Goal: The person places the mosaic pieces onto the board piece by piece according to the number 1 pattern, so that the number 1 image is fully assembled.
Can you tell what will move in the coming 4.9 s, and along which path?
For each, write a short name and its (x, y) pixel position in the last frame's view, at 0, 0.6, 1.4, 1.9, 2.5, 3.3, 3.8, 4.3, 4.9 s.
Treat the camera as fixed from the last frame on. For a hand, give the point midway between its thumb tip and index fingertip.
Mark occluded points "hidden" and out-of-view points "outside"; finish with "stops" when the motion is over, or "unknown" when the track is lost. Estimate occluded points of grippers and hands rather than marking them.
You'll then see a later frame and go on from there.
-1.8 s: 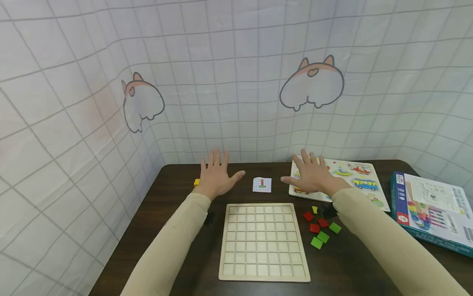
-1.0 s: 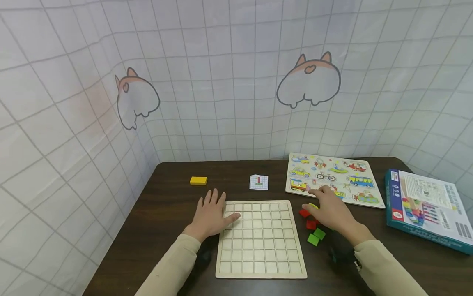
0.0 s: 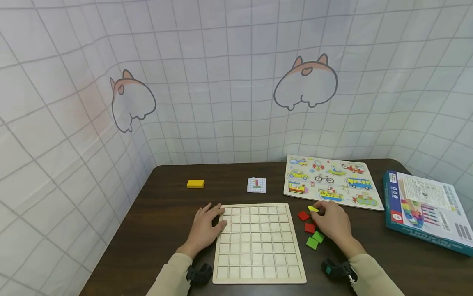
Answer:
yellow triangular mosaic piece: (313, 209) (310, 206) (270, 208) (258, 213) (250, 216) stops
right hand: (309, 208) (306, 204) (269, 206) (256, 211) (249, 212) (248, 213) (248, 214) (249, 214) (263, 205)

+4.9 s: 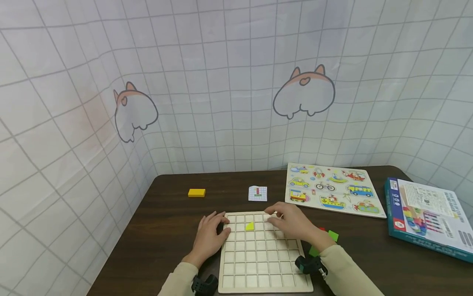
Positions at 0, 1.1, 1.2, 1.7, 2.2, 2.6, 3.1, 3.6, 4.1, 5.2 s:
red square mosaic piece: (322, 230) (322, 230) (322, 230) (320, 231) (319, 230) (319, 228) (315, 223) (303, 217) (288, 218) (267, 225)
right hand: (265, 213) (307, 219) (310, 221) (317, 228) (316, 228) (315, 227) (311, 221) (298, 215) (284, 217) (265, 222)

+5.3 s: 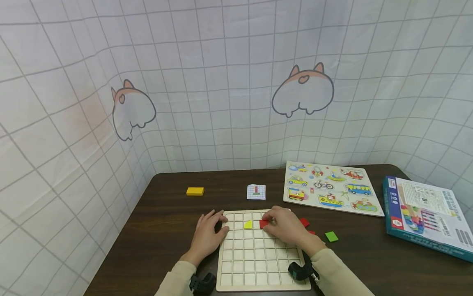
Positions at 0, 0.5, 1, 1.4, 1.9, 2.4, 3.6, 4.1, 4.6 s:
right hand: (262, 221) (257, 221) (256, 221) (255, 221) (255, 221) (262, 218) (301, 215) (298, 219) (299, 219)

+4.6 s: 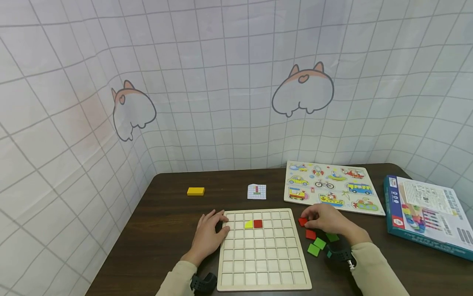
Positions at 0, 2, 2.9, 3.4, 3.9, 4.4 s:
red square mosaic piece: (303, 221) (268, 226) (259, 231) stops
right hand: (299, 219) (265, 225) (257, 228) stops

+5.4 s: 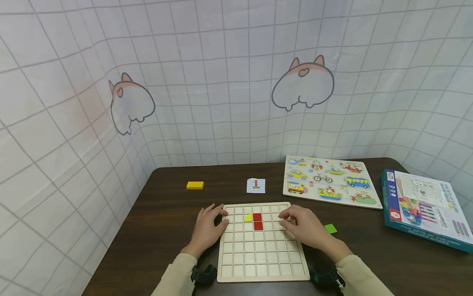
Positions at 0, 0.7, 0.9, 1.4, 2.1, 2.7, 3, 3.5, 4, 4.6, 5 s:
left hand: (228, 215) (228, 221) stops
right hand: (277, 218) (299, 216) (301, 217) (307, 219) (305, 223) (304, 222) (305, 222) (306, 221) (305, 218) (298, 224) (300, 224)

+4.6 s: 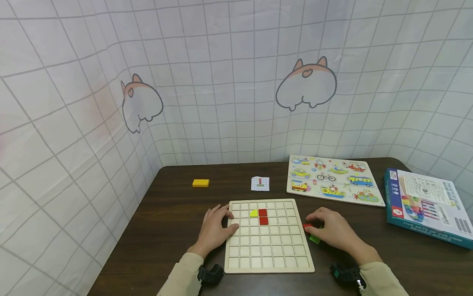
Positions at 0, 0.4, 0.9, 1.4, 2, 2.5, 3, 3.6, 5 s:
red square mosaic piece: (307, 226) (311, 223) (311, 221) (309, 218) (302, 219) (286, 222) (276, 225) (267, 228) (264, 229)
right hand: (302, 220) (304, 220) (307, 218) (305, 216) (297, 216) (282, 221) (272, 224) (265, 226) (261, 226)

